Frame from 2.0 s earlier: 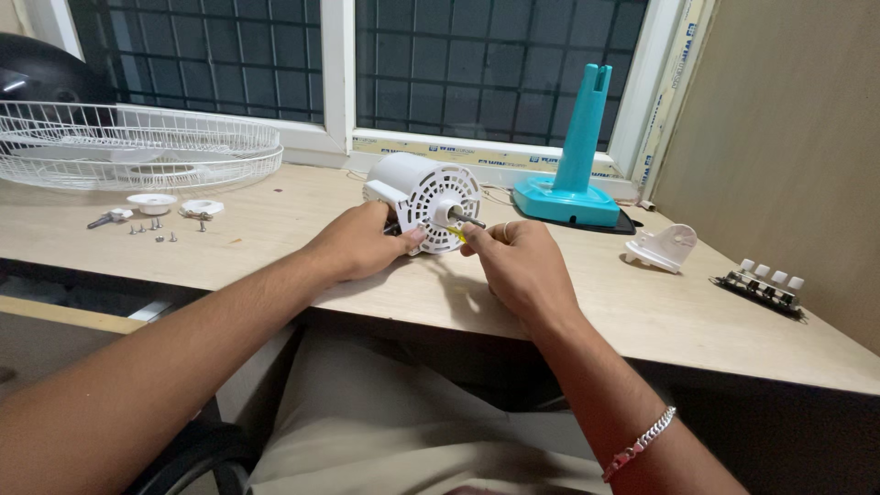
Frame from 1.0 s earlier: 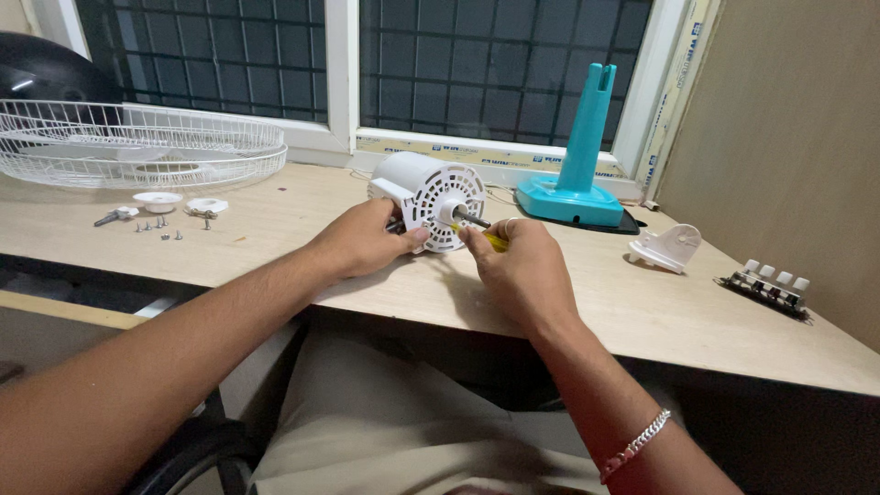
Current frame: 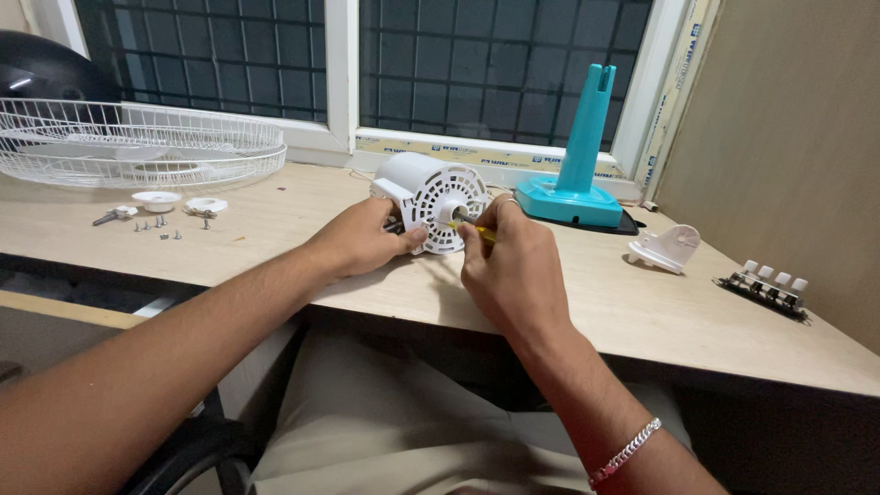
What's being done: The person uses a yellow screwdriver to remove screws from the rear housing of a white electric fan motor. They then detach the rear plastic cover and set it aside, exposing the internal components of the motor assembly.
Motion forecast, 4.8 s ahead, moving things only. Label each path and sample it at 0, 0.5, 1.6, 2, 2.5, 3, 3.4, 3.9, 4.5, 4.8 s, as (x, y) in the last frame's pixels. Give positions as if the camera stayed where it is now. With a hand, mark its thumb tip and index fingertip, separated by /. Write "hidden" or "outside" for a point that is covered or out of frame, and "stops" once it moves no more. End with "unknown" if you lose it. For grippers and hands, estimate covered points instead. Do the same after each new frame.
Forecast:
yellow screwdriver: (477, 231) (475, 236) (470, 231) (470, 228) (462, 225) (463, 216) (463, 211) stops
right hand: (465, 230)/(478, 230) (472, 250)/(460, 240) (463, 240)/(462, 220) (456, 234)/(467, 213) (471, 211)/(485, 214) (468, 224)/(485, 205) (474, 217)/(479, 178) (469, 219)/(474, 181) (474, 214)/(481, 169) (486, 208)/(479, 168)

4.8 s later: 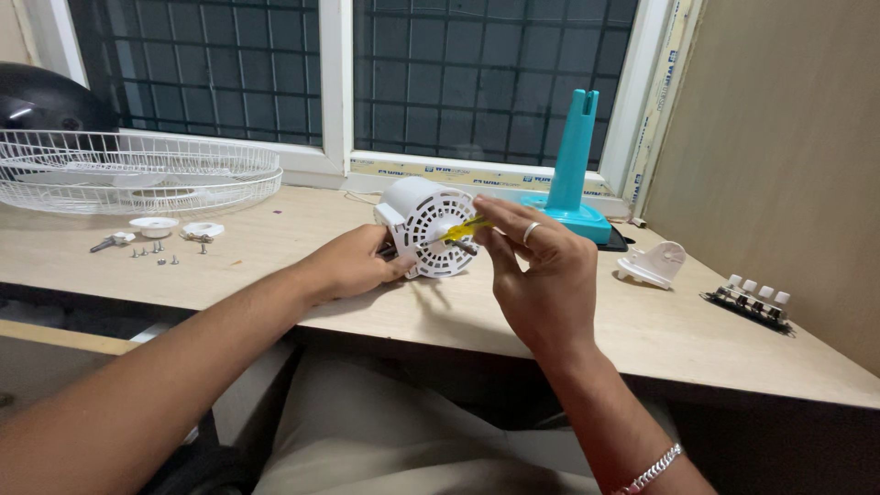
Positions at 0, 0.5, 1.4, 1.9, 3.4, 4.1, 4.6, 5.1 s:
right hand: (481, 232)/(474, 195) (483, 232)/(486, 186) (465, 241)/(462, 206) (479, 238)/(471, 192) (482, 236)/(468, 191) (474, 232)/(464, 200) (468, 238)/(461, 205) (460, 238)/(456, 199)

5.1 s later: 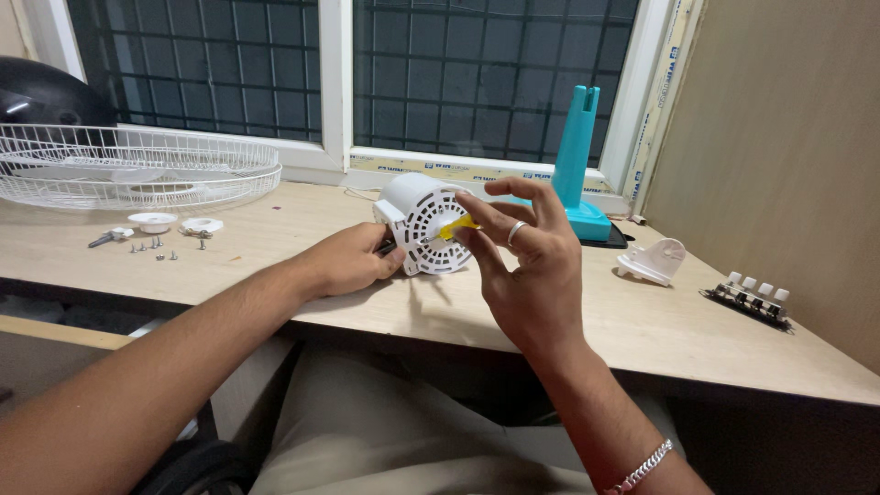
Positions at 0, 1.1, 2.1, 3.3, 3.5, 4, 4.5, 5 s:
white fan motor: (426, 223) (428, 222) (429, 222) (446, 234) stops
yellow screwdriver: (452, 228) (451, 227) (481, 208) (505, 273) (520, 278) (507, 276) (493, 274) hidden
left hand: (405, 253)/(409, 255) (405, 253)/(404, 258) (403, 256)/(407, 255) (382, 179)/(370, 186) (400, 240)/(408, 203) (424, 265)/(423, 248) (422, 262)/(419, 252) (417, 264)/(420, 255)
right hand: (459, 234)/(455, 194) (471, 230)/(452, 193) (506, 204)/(513, 193) (512, 279)/(526, 282) (501, 281)/(517, 279) (482, 224)/(483, 229) (476, 227)/(468, 244) (470, 234)/(463, 249)

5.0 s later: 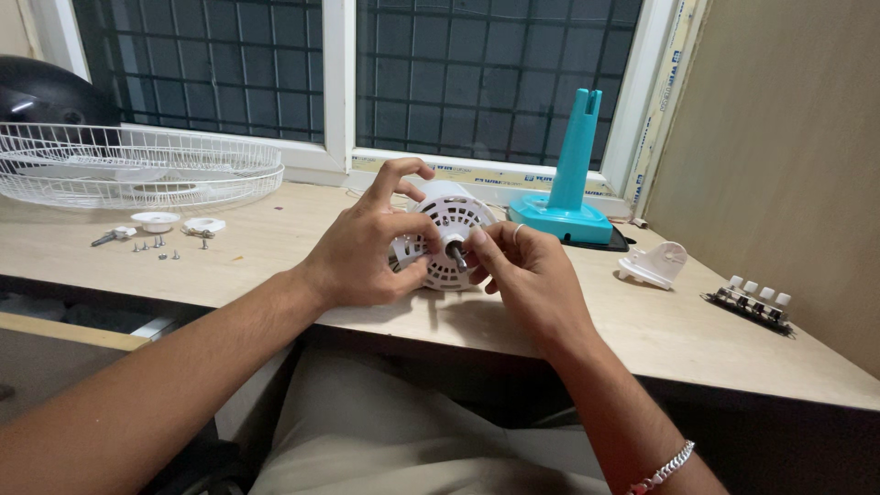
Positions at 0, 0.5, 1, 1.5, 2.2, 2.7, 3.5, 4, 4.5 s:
right hand: (475, 236)/(467, 251) (473, 238)/(466, 250) (473, 239)/(468, 251) (472, 240)/(467, 253) (461, 247)/(463, 249) (448, 265)/(465, 239) (453, 261)/(469, 244) stops

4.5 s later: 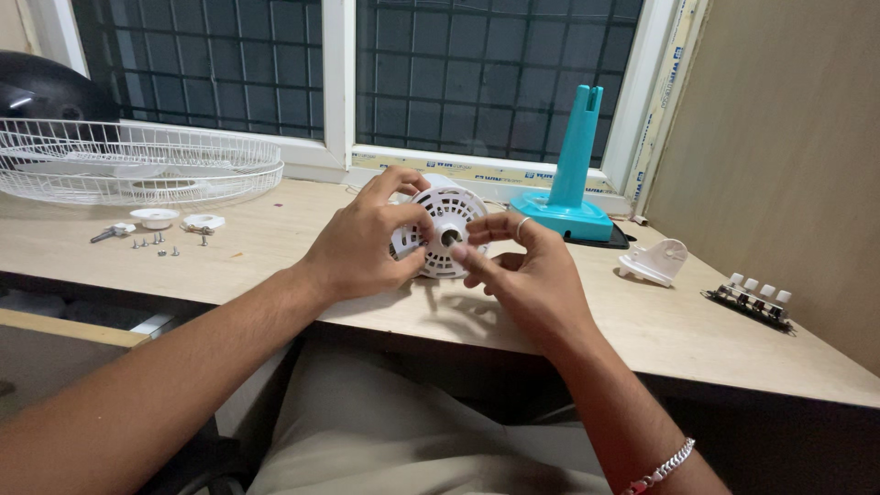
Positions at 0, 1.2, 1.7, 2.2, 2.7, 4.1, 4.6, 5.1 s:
small metal screw: hidden (438, 236) (475, 222) (468, 220) (265, 198) (200, 238) (195, 244) (195, 244)
left hand: (418, 255)/(419, 244) (430, 242)/(422, 236) (471, 230)/(474, 215) (468, 227)/(470, 197) (259, 201)/(261, 186) (202, 240)/(191, 237) (335, 158)/(332, 151) (439, 191)/(437, 180)
right hand: (455, 252)/(471, 234) (522, 201)/(490, 220) (485, 215)/(484, 216) (474, 212)/(473, 211) (326, 256)/(324, 248) (274, 322)/(279, 315) (297, 277)/(294, 272) (524, 214)/(537, 217)

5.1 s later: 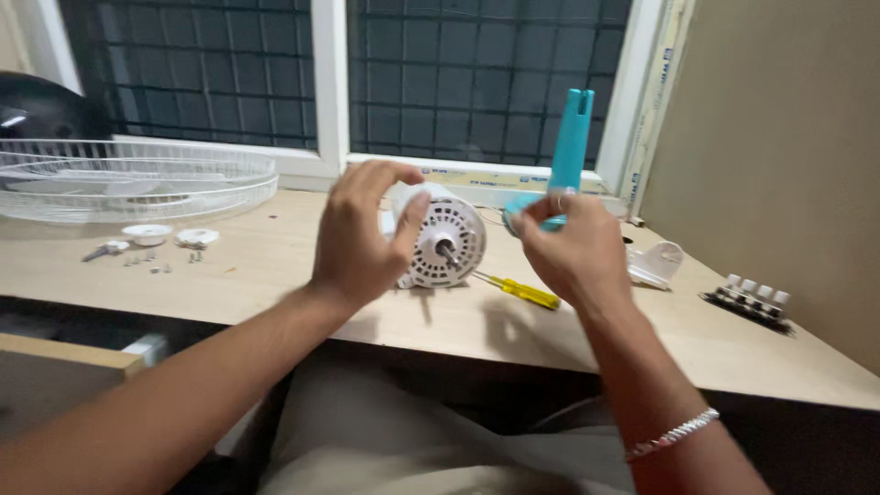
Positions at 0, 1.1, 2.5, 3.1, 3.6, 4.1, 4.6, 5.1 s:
yellow screwdriver: (518, 289) (524, 217) (497, 227) (483, 232) (482, 237) (485, 228) stops
left hand: (429, 199)/(428, 188) (451, 243)/(428, 195) (432, 259)/(429, 200) (430, 256)/(429, 196) (424, 258)/(427, 202) stops
right hand: (515, 219)/(528, 222) (503, 214)/(510, 201) (465, 227)/(474, 218) (462, 240)/(468, 226) (466, 247)/(460, 231) (469, 235)/(487, 223) (470, 212)/(487, 215) (466, 224)/(480, 206)

